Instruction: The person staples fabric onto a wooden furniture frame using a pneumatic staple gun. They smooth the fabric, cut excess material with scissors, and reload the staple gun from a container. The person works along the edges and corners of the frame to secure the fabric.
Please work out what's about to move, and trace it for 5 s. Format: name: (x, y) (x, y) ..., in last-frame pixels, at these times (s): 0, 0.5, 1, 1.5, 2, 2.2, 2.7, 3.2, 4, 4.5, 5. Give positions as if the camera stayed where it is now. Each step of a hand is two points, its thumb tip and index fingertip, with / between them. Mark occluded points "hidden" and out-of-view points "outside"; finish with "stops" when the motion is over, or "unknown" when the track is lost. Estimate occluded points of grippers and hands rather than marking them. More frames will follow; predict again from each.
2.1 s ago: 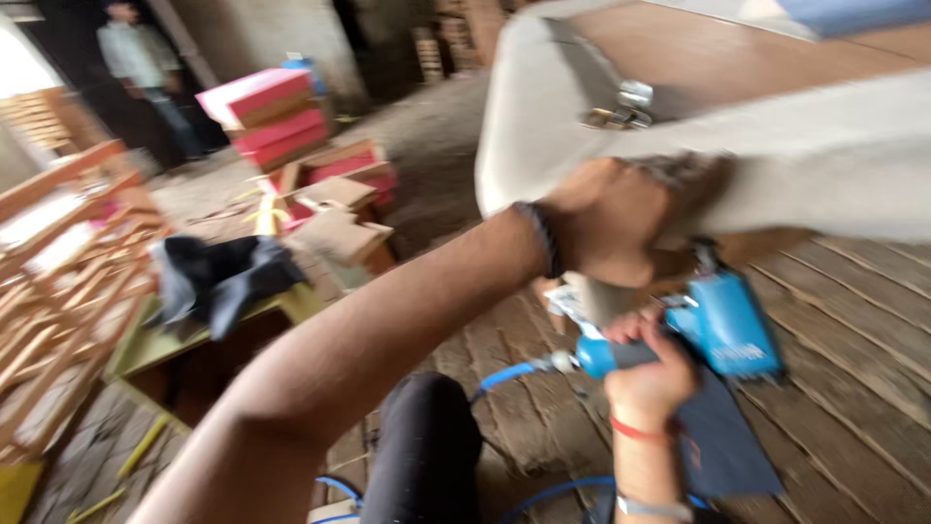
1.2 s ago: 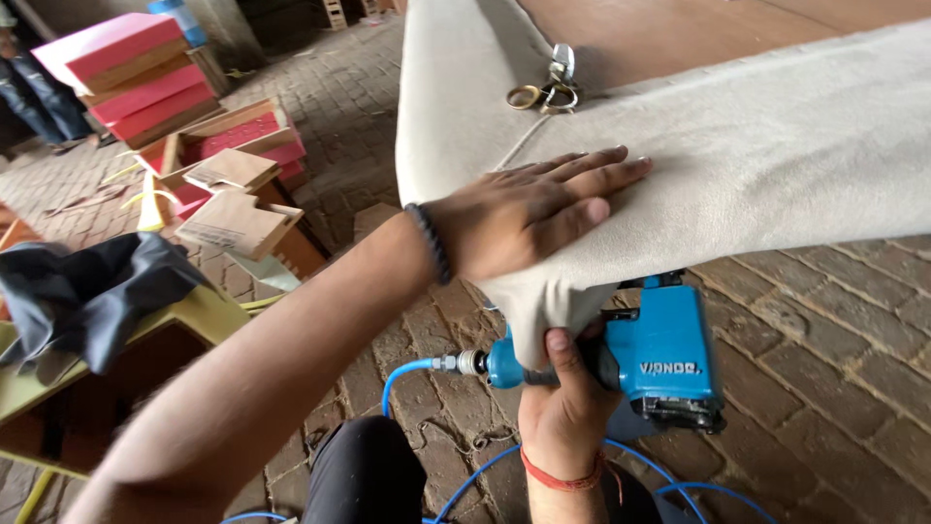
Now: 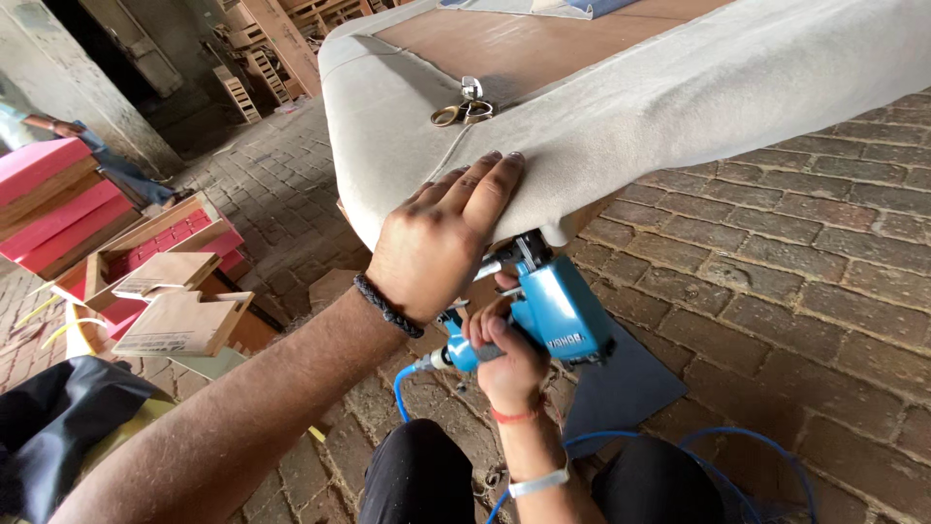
blue pneumatic staple gun: (545, 309) (583, 309) (611, 246) (608, 241) (620, 246) (619, 247) (607, 237) (587, 325) (560, 294) (588, 298) (569, 295)
light grey upholstery fabric: (611, 124) (646, 116) (644, 111) (630, 109) (640, 106) (636, 113) (621, 118) (634, 122) (668, 114) (608, 124) (590, 138)
left hand: (486, 215)/(511, 153) (559, 265)/(530, 134) (540, 235)/(536, 132) (532, 232)/(530, 136) (535, 230)/(535, 139) (538, 220)/(522, 153) (562, 219)/(517, 143) (504, 198)/(519, 150) (484, 237)/(522, 151) (472, 165)/(503, 148) (480, 260)/(514, 168)
right hand: (497, 325)/(499, 280) (538, 308)/(530, 309) (559, 233)/(547, 231) (536, 224)/(552, 222) (547, 228)/(570, 230) (547, 234)/(567, 241) (542, 221)/(542, 190) (540, 339)/(540, 314) (513, 316)/(501, 281) (541, 302)/(536, 292) (495, 288)/(523, 283)

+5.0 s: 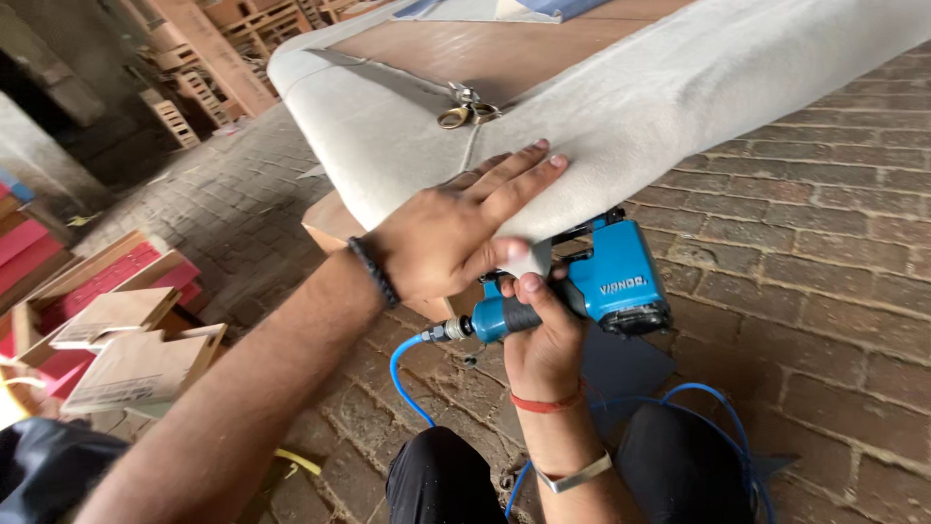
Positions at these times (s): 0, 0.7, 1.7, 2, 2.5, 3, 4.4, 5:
blue pneumatic staple gun: (599, 277) (644, 274) (549, 305) (544, 300) (546, 306) (565, 298) (552, 321) (547, 326)
light grey upholstery fabric: (618, 124) (625, 125) (619, 115) (618, 116) (643, 114) (631, 120) (584, 135) (584, 138)
left hand: (528, 248)/(553, 156) (544, 245)/(548, 149) (514, 234)/(513, 153) (509, 234)/(511, 156) (532, 228)/(516, 150) (472, 193)/(493, 159) (490, 236)/(498, 172) (510, 248)/(497, 173)
right hand: (528, 278)/(551, 271) (551, 260)/(586, 253) (517, 326)/(504, 285) (507, 322)/(492, 285) (512, 330)/(494, 285) (526, 315)/(522, 291) (511, 347)/(508, 296) (504, 323)/(511, 316)

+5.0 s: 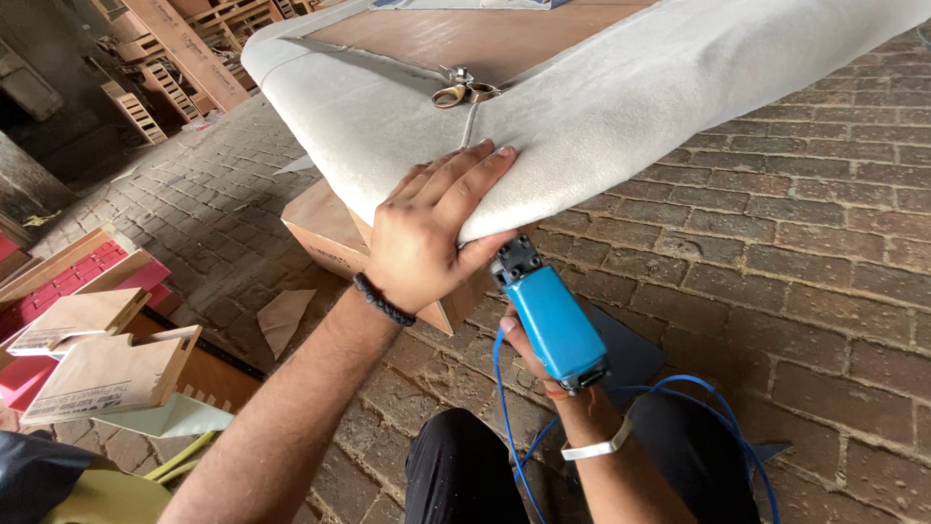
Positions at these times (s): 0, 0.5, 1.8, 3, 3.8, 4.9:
blue pneumatic staple gun: (550, 317) (549, 328) (555, 298) (712, 307) (914, 319) hidden
light grey upholstery fabric: (604, 109) (603, 109) (633, 111) (665, 52) outside (710, 21)
left hand: (521, 231)/(508, 149) (493, 235)/(505, 151) (504, 220)/(496, 153) (625, 159)/(589, 86) (680, 253)/(658, 125) (583, 297)/(571, 299)
right hand: (505, 315)/(512, 307) (529, 310)/(538, 291) (545, 281)/(546, 260) (644, 302)/(654, 290) (823, 332)/(853, 328) unknown

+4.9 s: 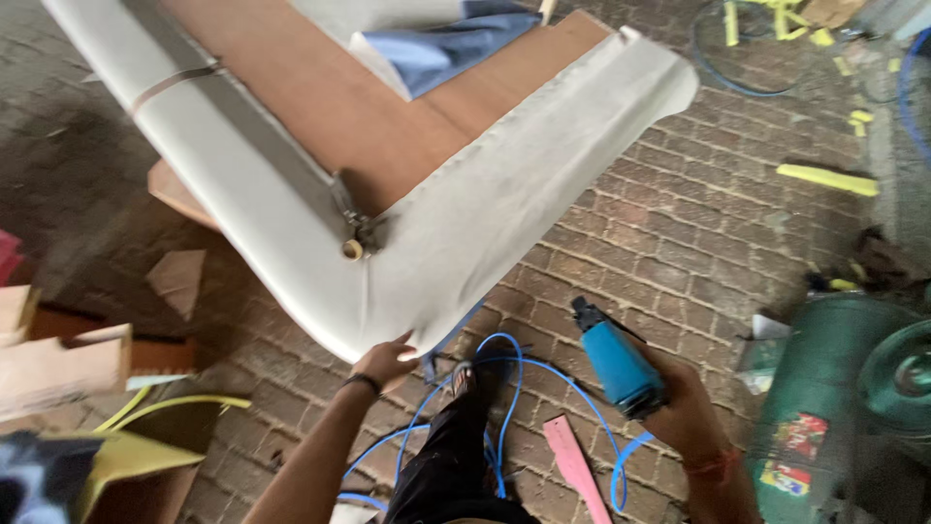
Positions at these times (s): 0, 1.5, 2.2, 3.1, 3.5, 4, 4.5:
blue pneumatic staple gun: (618, 361) (690, 105) (629, 61) (518, 83) stops
large tailor's scissors: (351, 221) (512, 160) (546, 162) (597, 127) (626, 90) (650, 102) (672, 59)
light grey upholstery fabric: (487, 204) (496, 180) (496, 180) (496, 180) (496, 180) (496, 180) (561, 123)
left hand: (420, 361)/(417, 349) (526, 201)/(513, 193) (570, 203)/(548, 196) (627, 140)/(605, 146) (642, 110)/(621, 119) (664, 101)/(646, 116) (607, 129)/(591, 147)
right hand: (622, 396)/(618, 342) (697, 122)/(676, 97) (632, 57)/(609, 66) (601, 112)/(589, 116) (659, 88)/(646, 85) (671, 97)/(664, 100) (710, 53)/(705, 57)

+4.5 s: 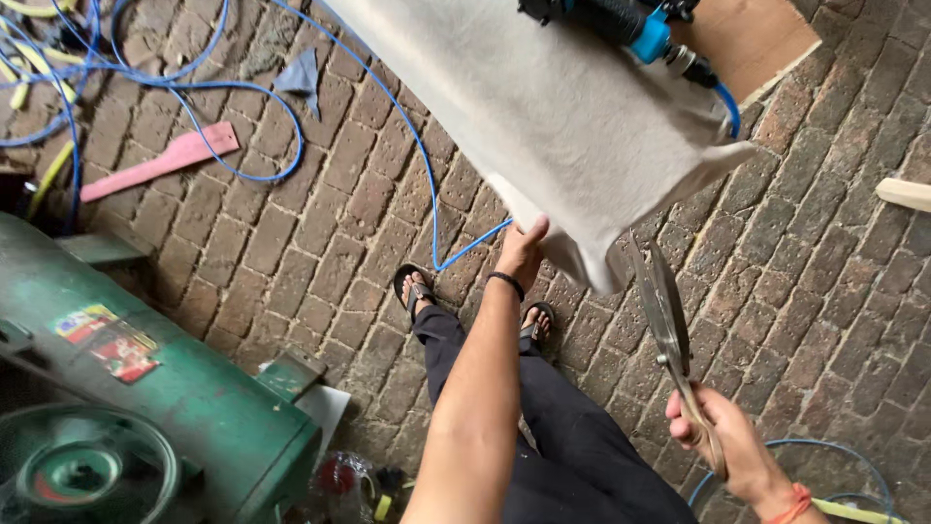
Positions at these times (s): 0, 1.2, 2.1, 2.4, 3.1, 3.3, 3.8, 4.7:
large tailor's scissors: (669, 342) (623, 372) (570, 286) (557, 261) (546, 227) (541, 220) (492, 167) (396, 58)
light grey upholstery fabric: (553, 116) (564, 163) (556, 132) (541, 116) (554, 104) (546, 95) (506, 57) outside
grey fabric offcut strip: hidden hidden hidden hidden hidden hidden (505, 221) (445, 186)
left hand: (546, 213)/(535, 202) (537, 289)/(537, 281) (550, 293)/(553, 295) (540, 286)/(533, 274) (504, 165)/(507, 172) (502, 170)/(505, 176) (490, 189)/(488, 192) (463, 238)/(455, 248)
right hand: (672, 416)/(673, 412) (622, 431)/(633, 409) (563, 334)/(591, 330) (554, 315)/(584, 320) (534, 280)/(572, 283) (529, 274)/(570, 281) (486, 223)/(522, 220) (390, 114)/(436, 120)

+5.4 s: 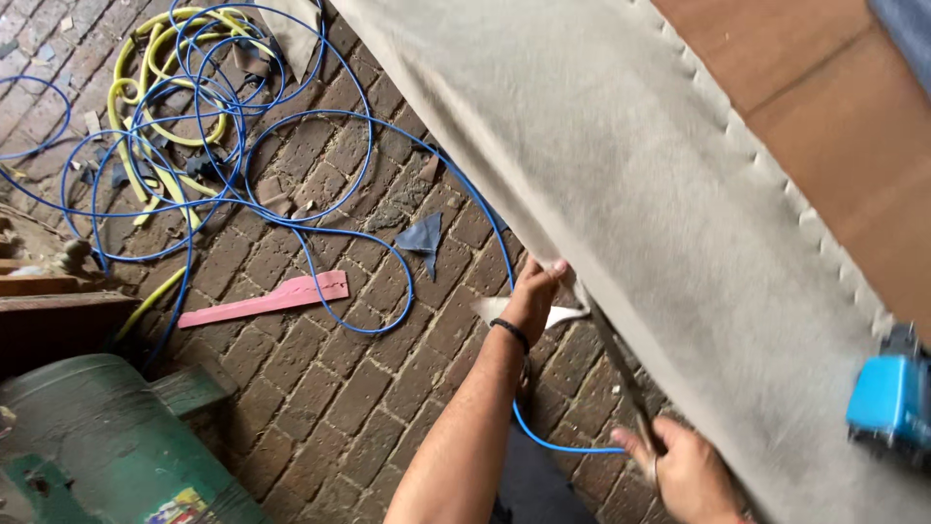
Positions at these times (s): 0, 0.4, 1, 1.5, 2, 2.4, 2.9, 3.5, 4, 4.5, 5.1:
large tailor's scissors: (623, 371) (595, 346) (540, 257) (503, 207) (452, 164) (461, 179) (445, 142) (444, 128) (396, 193) (645, 190) (714, 277)
light grey upholstery fabric: (655, 233) (654, 218) (629, 158) (632, 146) (625, 122) (592, 114) (594, 110) (592, 104) (575, 144) stops
grey fabric offcut strip: (535, 306) (556, 325) (554, 315) (544, 317) (523, 318) (471, 153) (477, 158) (457, 160) (405, 237) (420, 265) (420, 265)
left hand: (560, 264)/(561, 254) (542, 298)/(549, 299) (540, 302)/(545, 299) (530, 315)/(535, 313) (509, 337)/(509, 340) (419, 154)/(431, 143) (439, 153)/(441, 168) (419, 158)/(420, 171) (394, 245)/(381, 241) (456, 223)/(451, 205) (677, 304)/(686, 214)
right hand: (613, 432)/(651, 449) (581, 411)/(626, 423) (531, 319)/(568, 323) (491, 265)/(537, 269) (436, 220)/(478, 231) (436, 238)/(471, 261) (412, 194)/(447, 226) (412, 165)/(457, 186) (392, 243)/(428, 257) (599, 264)/(597, 276) (689, 333)/(703, 347)

